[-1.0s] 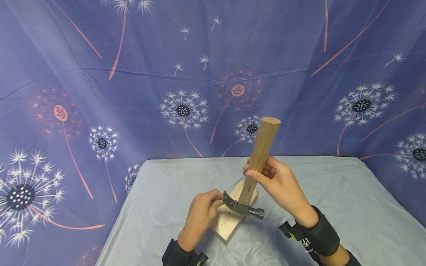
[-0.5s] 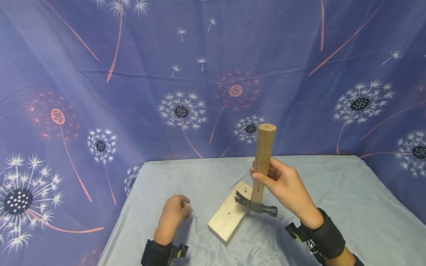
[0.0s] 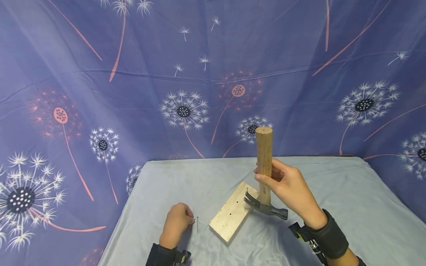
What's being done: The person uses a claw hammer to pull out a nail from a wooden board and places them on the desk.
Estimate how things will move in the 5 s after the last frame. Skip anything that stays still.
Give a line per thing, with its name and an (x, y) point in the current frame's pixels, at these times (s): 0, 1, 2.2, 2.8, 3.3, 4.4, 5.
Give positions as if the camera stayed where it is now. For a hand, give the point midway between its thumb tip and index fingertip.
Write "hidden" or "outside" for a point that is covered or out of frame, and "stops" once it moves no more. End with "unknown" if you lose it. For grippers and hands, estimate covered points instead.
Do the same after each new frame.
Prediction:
claw hammer with wooden handle: (265, 174) (256, 168) (241, 164) (233, 160) (239, 161) (250, 163) (277, 165)
left hand: (192, 224) (224, 213) stops
right hand: (258, 171) (252, 167) (232, 164) (226, 158) (231, 158) (245, 162) (276, 162)

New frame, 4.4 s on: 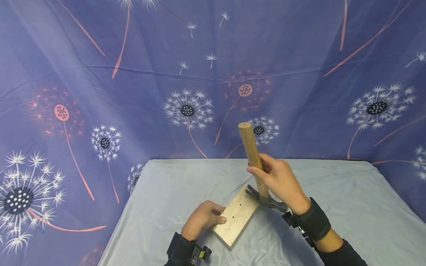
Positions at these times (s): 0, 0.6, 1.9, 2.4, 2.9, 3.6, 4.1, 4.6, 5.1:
claw hammer with wooden handle: (256, 166) (285, 169) (271, 173) (274, 175) (279, 178) (284, 182) (287, 184) (291, 186) (291, 188)
small metal nail: (251, 192) (256, 193) hidden hidden (230, 197) (213, 192) (202, 209) (193, 224) hidden
left hand: (228, 219) (228, 219) (237, 206) (242, 210) (238, 200) (220, 193) (197, 207) (193, 227) (199, 213)
right hand: (251, 165) (284, 166) (266, 175) (268, 178) (273, 178) (278, 180) (281, 182) (285, 183) (286, 184)

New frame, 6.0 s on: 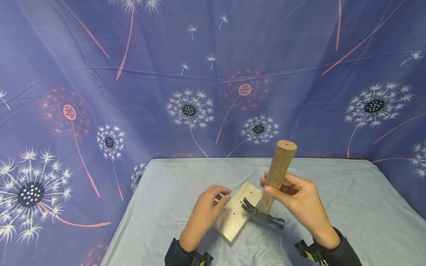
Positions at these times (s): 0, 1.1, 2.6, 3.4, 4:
claw hammer with wooden handle: (274, 183) (256, 188) (238, 192) (196, 202) (184, 207)
left hand: (232, 197) (260, 201) (242, 208) (201, 208) (188, 212)
right hand: (268, 183) (250, 193) (252, 194) (264, 197) (266, 199)

